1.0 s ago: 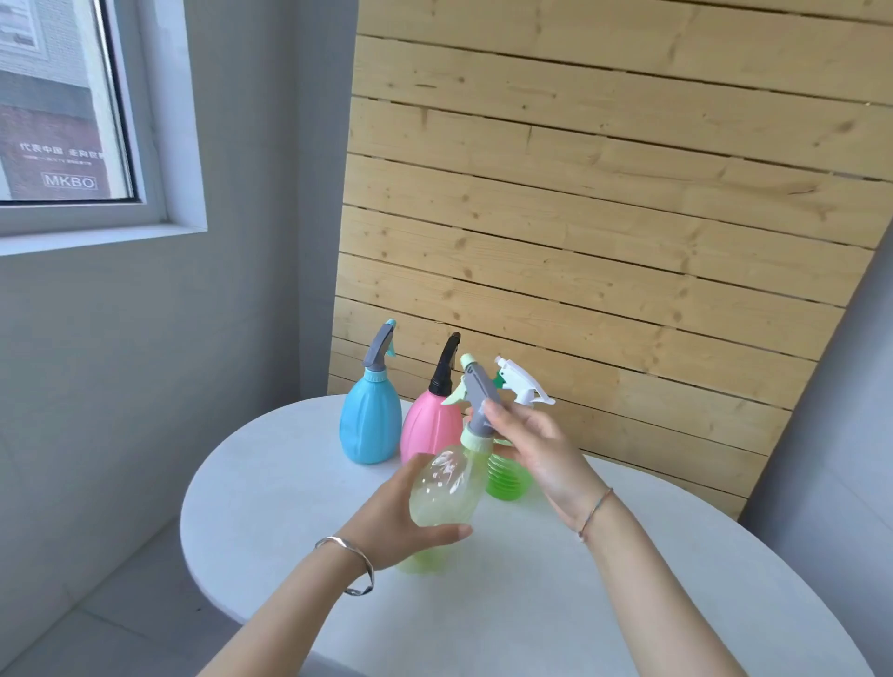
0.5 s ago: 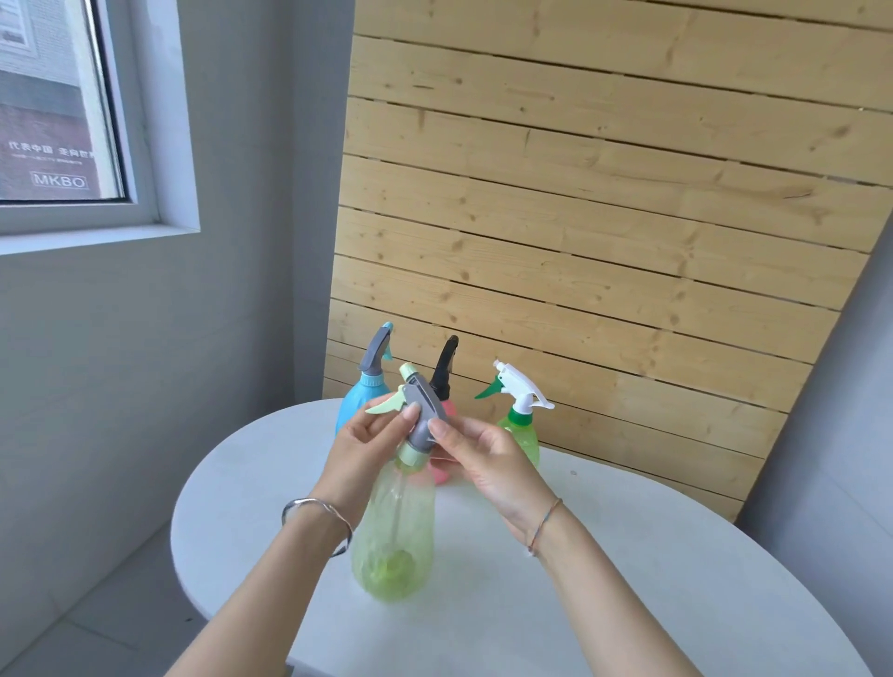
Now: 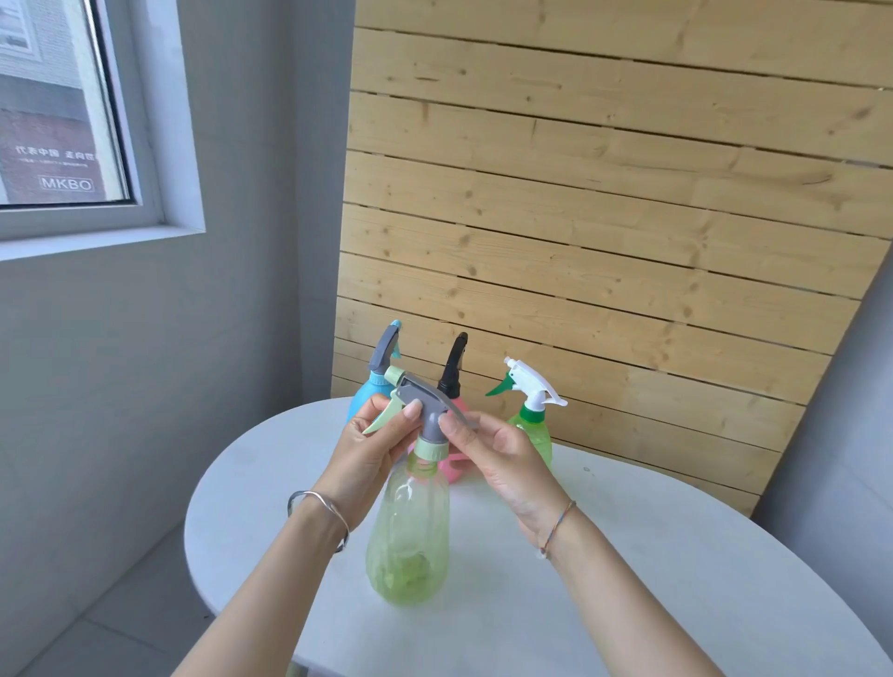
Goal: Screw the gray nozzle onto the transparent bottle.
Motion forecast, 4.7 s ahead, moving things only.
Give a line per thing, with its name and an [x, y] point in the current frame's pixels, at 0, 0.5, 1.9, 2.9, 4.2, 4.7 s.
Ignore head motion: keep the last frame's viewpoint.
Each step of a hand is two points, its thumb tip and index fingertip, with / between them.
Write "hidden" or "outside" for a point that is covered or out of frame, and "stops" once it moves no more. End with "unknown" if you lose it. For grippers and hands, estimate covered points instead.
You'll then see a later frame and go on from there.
transparent pale green bottle: [410, 535] [410, 535] [407, 540] [451, 514] [431, 531] [427, 534]
gray spray nozzle: [424, 406] [420, 409] [423, 412] [479, 374] [443, 416] [441, 418]
green spray bottle with white nozzle: [530, 433] [520, 442] [509, 433] stops
left hand: [419, 410]/[417, 396] [412, 410]/[397, 416] [416, 451]/[413, 420] [485, 506]/[465, 455] [450, 406]/[447, 394] [447, 407]/[444, 397]
right hand: [443, 420]/[427, 423] [498, 464]/[526, 424] [409, 455]/[417, 430] [466, 413]/[460, 407] [429, 452]/[425, 425] [423, 451]/[434, 429]

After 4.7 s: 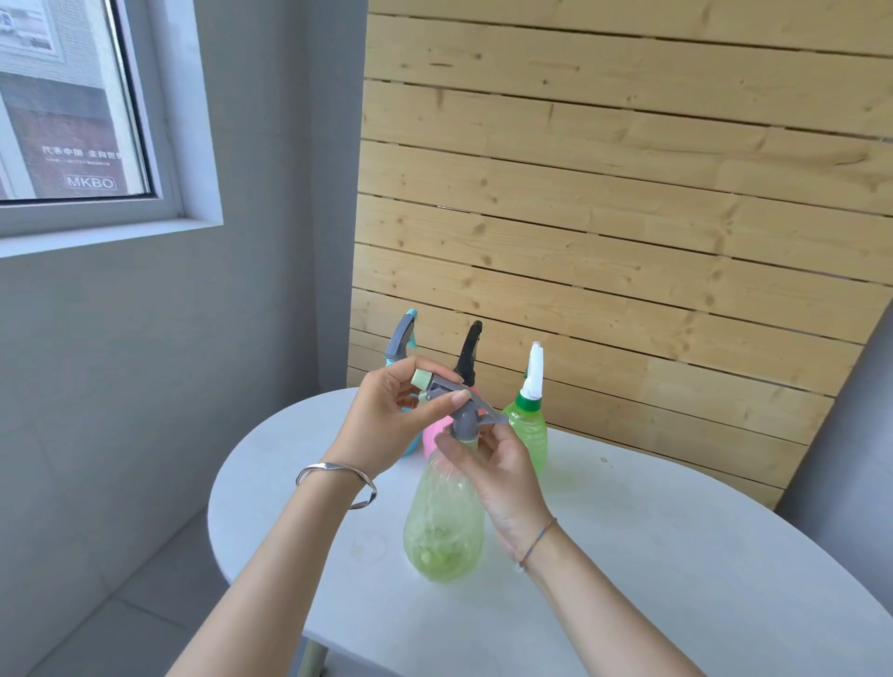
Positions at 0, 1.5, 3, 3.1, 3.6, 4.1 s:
transparent pale green bottle: [445, 519] [444, 524] [370, 462] [349, 430] [309, 376] [327, 394]
gray spray nozzle: [458, 405] [456, 409] [445, 325] [421, 305] [327, 288] [340, 311]
left hand: [464, 393]/[461, 383] [467, 399]/[460, 387] [389, 445]/[405, 427] [355, 406]/[370, 384] [264, 396]/[264, 397] [279, 400]/[276, 400]
right hand: [440, 438]/[451, 415] [444, 447]/[445, 411] [425, 365]/[413, 351] [394, 340]/[388, 328] [305, 314]/[313, 304] [322, 335]/[332, 329]

